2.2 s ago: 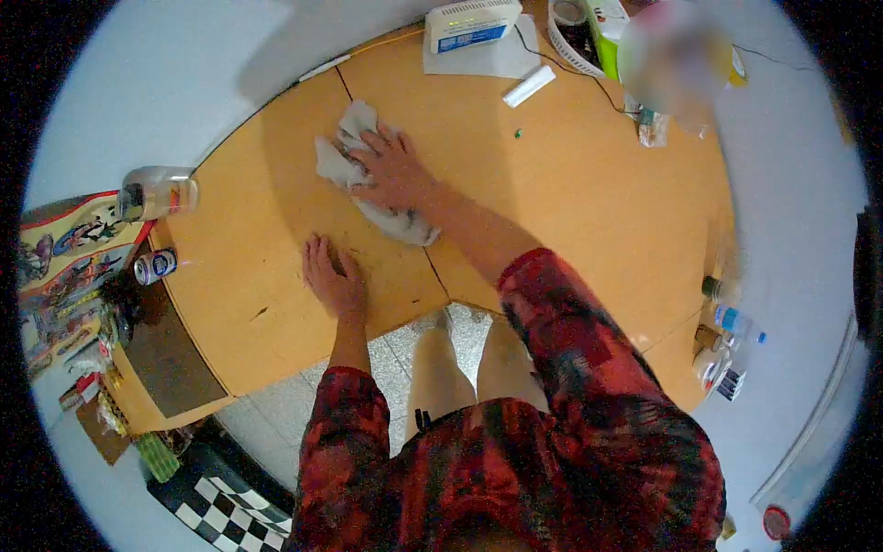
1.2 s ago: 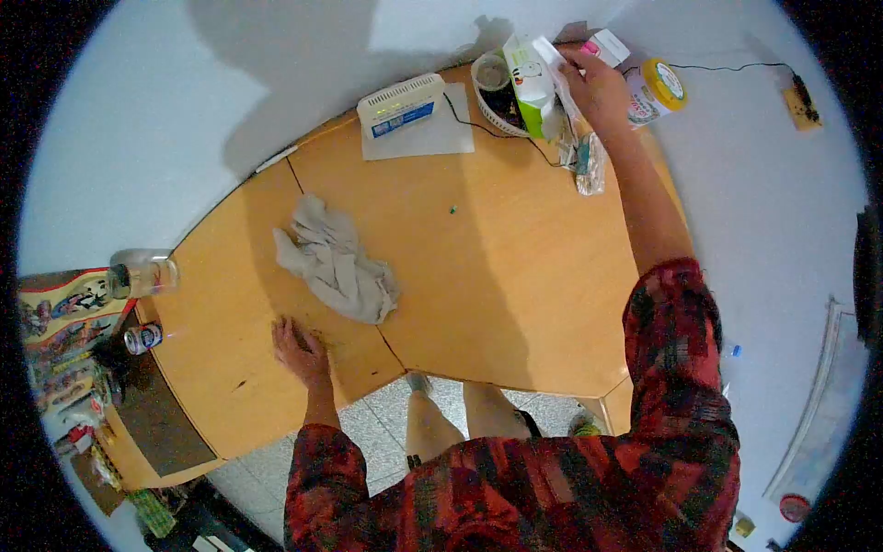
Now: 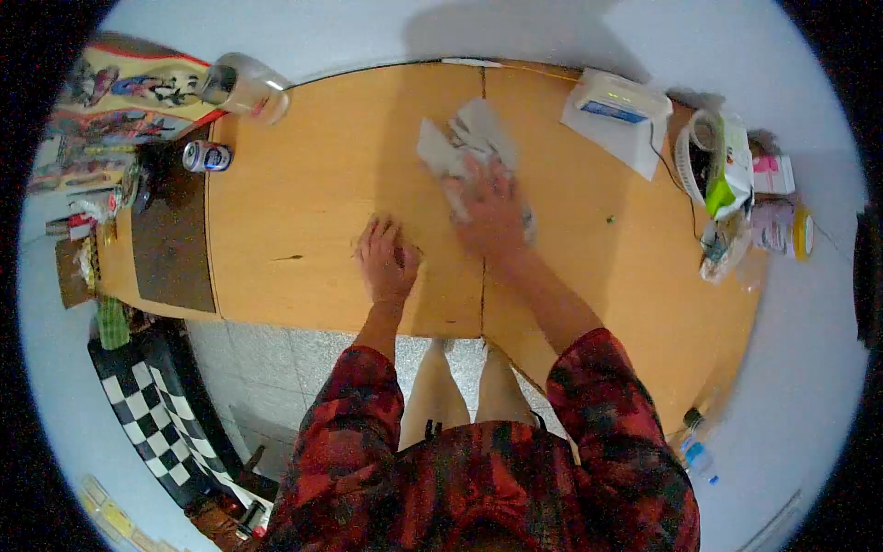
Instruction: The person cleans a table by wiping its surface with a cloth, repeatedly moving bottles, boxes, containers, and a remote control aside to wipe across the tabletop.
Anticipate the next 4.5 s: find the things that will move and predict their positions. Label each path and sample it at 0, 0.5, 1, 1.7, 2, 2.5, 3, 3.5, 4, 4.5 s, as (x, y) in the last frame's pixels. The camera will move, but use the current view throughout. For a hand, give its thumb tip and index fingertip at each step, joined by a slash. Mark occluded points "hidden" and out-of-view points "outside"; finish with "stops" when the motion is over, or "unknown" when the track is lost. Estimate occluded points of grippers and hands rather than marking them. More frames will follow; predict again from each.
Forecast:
light gray cloth: (472, 155) (444, 117) (336, 163) (599, 373) (591, 270) (568, 291) (626, 290) (624, 291) (624, 291) (623, 280)
tiny green object: (610, 219) (610, 219) (610, 219) (610, 219) (610, 219) (601, 188) (590, 157) (579, 127) (628, 150) (632, 147)
left hand: (406, 245)/(395, 223) (405, 247)/(394, 228) (405, 253)/(394, 235) (406, 239)/(401, 225) (412, 240)/(406, 223) (410, 239)/(406, 223) (405, 234)/(402, 219) (585, 131)/(583, 119) (638, 153)/(638, 145) (595, 246)/(603, 225)
right hand: (454, 215)/(454, 177) (427, 158)/(419, 125) (327, 205)/(312, 185) (561, 395)/(573, 377) (541, 298)/(556, 268) (559, 342)/(563, 319) (602, 322)/(616, 301) (607, 325)/(620, 303) (610, 328)/(624, 306) (602, 328)/(618, 303)

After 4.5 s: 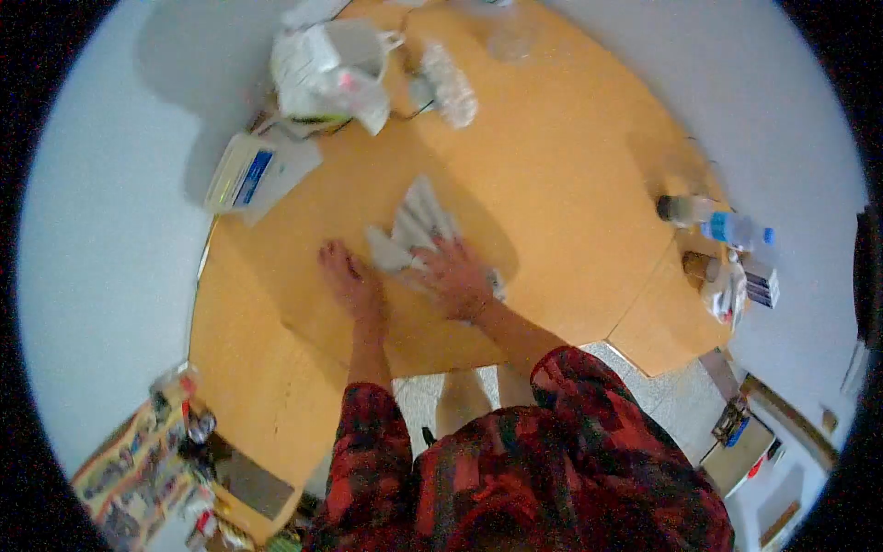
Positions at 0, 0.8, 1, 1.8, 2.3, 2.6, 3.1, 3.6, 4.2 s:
light gray cloth: (422, 235) (578, 52) (602, 89) (638, 323) (449, 333) (323, 352) (286, 428) (273, 461) (321, 476)
left hand: (354, 261)/(338, 246) (354, 254)/(338, 239) (360, 255)/(339, 242) (358, 371)/(357, 365) (429, 460)/(426, 454) (426, 478)/(426, 472) (412, 494)/(414, 489) (415, 513)/(416, 509) (436, 516)/(435, 513)
right hand: (434, 297)/(412, 274) (558, 62)/(566, 41) (571, 104)/(575, 78) (614, 343)/(627, 326) (455, 371)/(437, 356) (347, 375)/(320, 371) (316, 448)/(297, 445) (300, 472)/(285, 470) (340, 477)/(340, 480)

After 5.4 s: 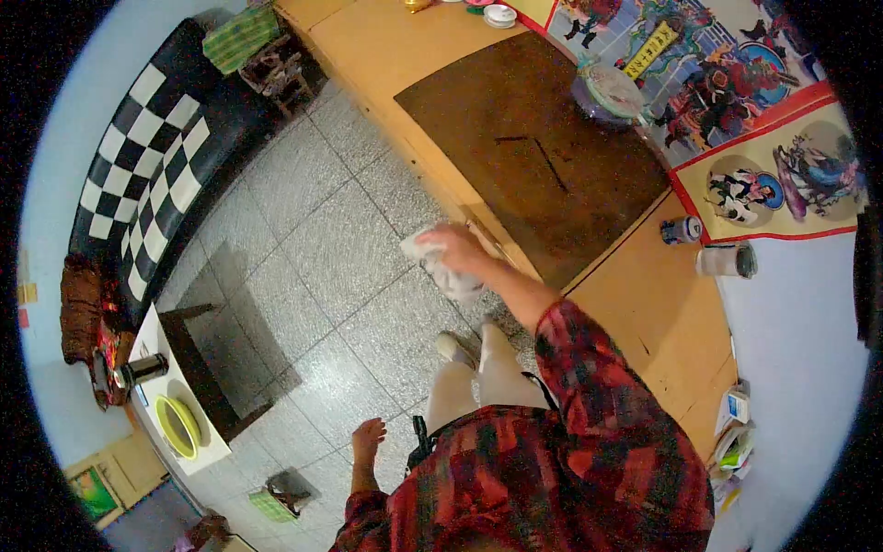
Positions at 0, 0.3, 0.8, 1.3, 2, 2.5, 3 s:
light gray cloth: (444, 265) (576, 193) (512, 87) (429, 83) (500, 220) (421, 241) (213, 165)
left hand: (377, 423)/(380, 420) (373, 408)/(375, 406) (363, 316)/(365, 315) (386, 375)/(388, 376) (363, 417)/(367, 415) (316, 417)/(320, 413) (214, 313)/(215, 310)
right hand: (437, 257)/(420, 245) (577, 201)/(575, 184) (493, 97)/(498, 76) (421, 101)/(409, 85) (461, 227)/(458, 221) (386, 232)/(385, 217) (222, 134)/(213, 146)

